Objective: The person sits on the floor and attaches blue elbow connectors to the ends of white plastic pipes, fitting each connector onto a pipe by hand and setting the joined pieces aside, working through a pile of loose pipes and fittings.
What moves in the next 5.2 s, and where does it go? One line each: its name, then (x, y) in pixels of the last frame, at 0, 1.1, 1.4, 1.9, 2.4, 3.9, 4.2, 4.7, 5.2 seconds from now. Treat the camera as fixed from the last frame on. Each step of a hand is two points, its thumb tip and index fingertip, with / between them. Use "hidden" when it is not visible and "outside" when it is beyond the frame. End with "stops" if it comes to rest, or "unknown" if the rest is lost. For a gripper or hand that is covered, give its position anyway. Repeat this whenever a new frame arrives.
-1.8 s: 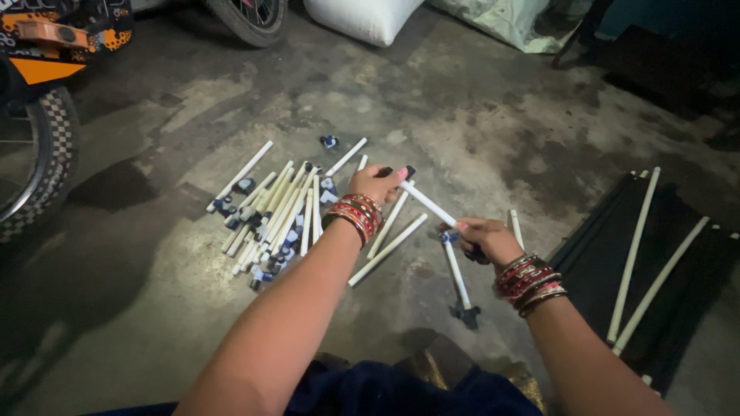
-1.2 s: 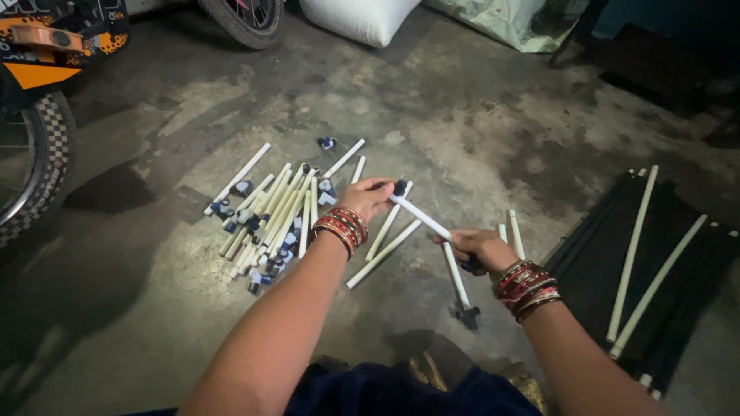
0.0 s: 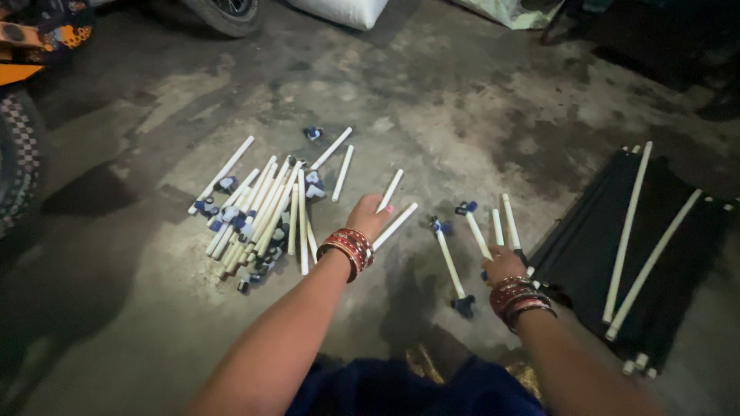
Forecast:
white pipe with black end fitting: (479, 237) (486, 252) (479, 256) stops
blue elbow connector: (466, 209) (474, 218) (474, 225) stops
white plastic pipe: (498, 228) (498, 228) (498, 228) (485, 210) (439, 204) (416, 219) (416, 224) stops
blue elbow connector: hidden hidden hidden hidden hidden (379, 193) (381, 199) (389, 214) (387, 202)
left hand: (391, 208)/(383, 198) (297, 232)/(296, 222) (274, 239)/(275, 221) (292, 244)/(290, 236) (297, 242)/(289, 237) (379, 199)/(372, 194) (383, 209)/(385, 187) (396, 206)/(393, 204) (390, 209)/(396, 187)
right hand: (484, 260)/(491, 249) (503, 278)/(503, 273) (497, 278)/(503, 279) (484, 253)/(505, 233) (450, 236)/(456, 234) (429, 236)/(435, 232) (426, 238)/(432, 233) (436, 242)/(442, 238) (430, 244)/(429, 251)

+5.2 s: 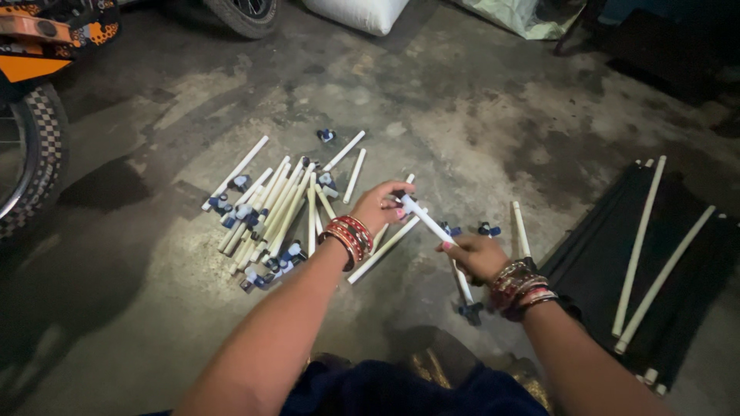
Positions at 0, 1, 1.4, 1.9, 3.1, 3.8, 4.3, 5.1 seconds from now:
white plastic pipe: (432, 225) (429, 222) (441, 224) (444, 218) (520, 240) (516, 248) stops
blue elbow connector: (404, 201) (387, 195) (406, 187) (407, 183) (510, 214) (518, 219) stops
blue elbow connector: hidden hidden hidden hidden hidden (247, 212) (259, 214) (411, 220)
left hand: (406, 209)/(413, 187) (387, 189)/(392, 187) (401, 188)/(408, 179) (408, 180)/(405, 176) (390, 215)/(375, 201) (258, 242)/(254, 220) (270, 223)/(266, 211) (407, 212)/(412, 202)
right hand: (444, 245)/(443, 252) (467, 228)/(462, 231) (474, 240)/(472, 254) (483, 230)/(480, 239) (524, 263)/(527, 269) (436, 252)/(442, 235) (465, 256)/(471, 240) (518, 264)/(521, 257)

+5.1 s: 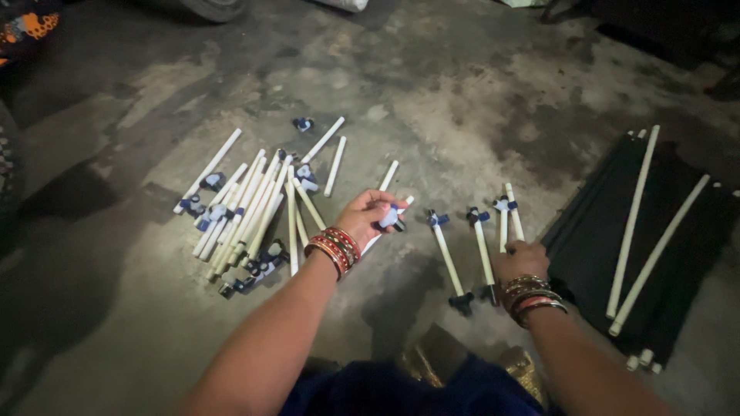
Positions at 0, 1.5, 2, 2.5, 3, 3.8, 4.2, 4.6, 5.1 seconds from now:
white pipe with black end fitting: (515, 215) (421, 190) (422, 201) (426, 201) (415, 213) (421, 217) (418, 224) (417, 225) (408, 225)
blue elbow connector: (391, 218) (362, 188) (364, 195) (368, 198) (373, 202) (327, 220) (255, 232) hidden hidden
blue elbow connector: hidden hidden hidden hidden hidden (277, 253) (277, 253) (293, 231) (313, 203)
left hand: (386, 210)/(391, 199) (356, 180)/(364, 174) (360, 184)/(371, 181) (371, 190)/(380, 183) (377, 193)/(385, 192) (327, 218)/(326, 213) (252, 239)/(236, 221) (274, 258)/(282, 250) (308, 197)/(311, 195)
right hand: (505, 255)/(509, 247) (485, 216)/(477, 209) (488, 217)/(481, 207) (493, 199)/(480, 227) (449, 228)/(450, 226) (438, 241)/(444, 242) (441, 247)/(439, 248) (441, 247)/(438, 245) (435, 249)/(432, 244)

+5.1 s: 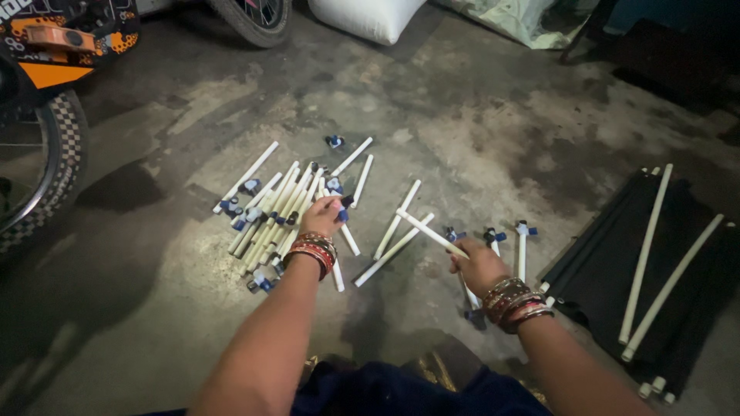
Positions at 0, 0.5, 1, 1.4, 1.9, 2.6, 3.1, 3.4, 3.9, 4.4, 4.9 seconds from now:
blue elbow connector: (341, 209) (365, 198) (382, 198) (394, 205) (379, 203) hidden hidden hidden hidden hidden hidden
blue elbow connector: hidden hidden (298, 273) (298, 273) (298, 273) (298, 273) (298, 273) (319, 240) (376, 208) (374, 203) (378, 210)
left hand: (338, 203)/(340, 201) (358, 195)/(358, 195) (378, 196)/(383, 196) (390, 202)/(394, 201) (381, 196)/(378, 192) (278, 256)/(275, 249) (297, 279)/(300, 266) (321, 247)/(308, 250) (371, 214)/(371, 205) (376, 207)/(364, 192) (371, 201)/(368, 190)

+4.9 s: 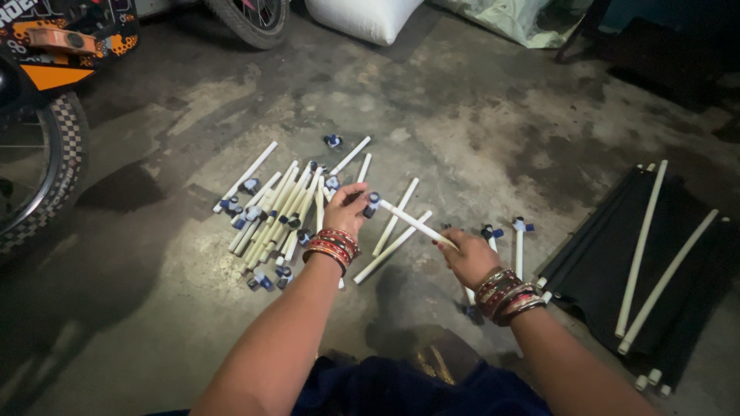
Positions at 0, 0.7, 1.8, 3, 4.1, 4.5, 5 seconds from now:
white pipe with black end fitting: (417, 224) (416, 219) (403, 229) (396, 227) (397, 220) (400, 227) (397, 229)
blue elbow connector: hidden (252, 213) (252, 213) (249, 213) (350, 206) (359, 209) (364, 209)
left hand: (366, 196)/(363, 185) (374, 197)/(378, 187) (265, 241)/(264, 233) (241, 218)/(246, 212) (358, 195)/(353, 194) (368, 197)/(366, 194) (378, 198)/(377, 196)
right hand: (442, 244)/(441, 240) (441, 240)/(440, 236) (427, 247)/(428, 245) (417, 244)/(418, 242) (422, 239)/(422, 239) (422, 242)/(422, 237) (421, 243)/(410, 253)

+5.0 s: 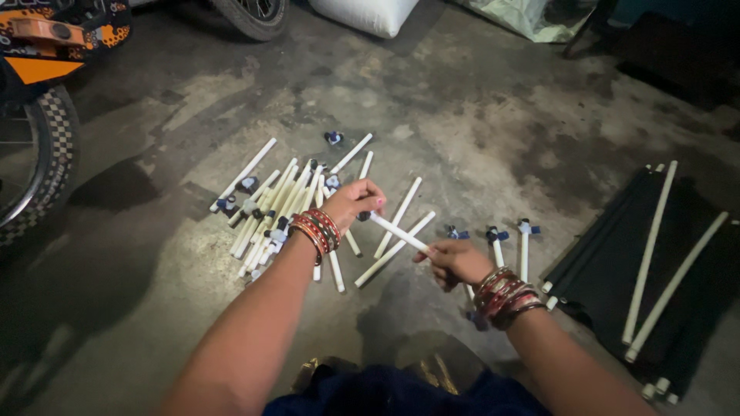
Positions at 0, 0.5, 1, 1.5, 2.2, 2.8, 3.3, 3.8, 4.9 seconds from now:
white pipe with black end fitting: (402, 235) (419, 227) (420, 214) (419, 211) (425, 217) (408, 203) (411, 211) (420, 218) (522, 246)
blue elbow connector: (368, 214) (378, 209) (381, 189) (387, 176) (385, 190) (374, 181) (385, 184) (389, 192) (515, 213)
left hand: (382, 202)/(381, 199) (382, 188)/(380, 202) (379, 189)/(368, 176) (382, 182)/(390, 161) (379, 192)/(375, 171) (372, 166)/(365, 148) (371, 185)/(376, 174) (380, 189)/(389, 183) (380, 228)/(380, 232)
right hand: (427, 250)/(415, 260) (438, 245)/(436, 240) (442, 236)/(441, 235) (440, 234)/(428, 239) (444, 237)/(443, 233) (432, 227)/(423, 234) (437, 235)/(428, 240) (443, 240)/(433, 244) (516, 270)/(527, 259)

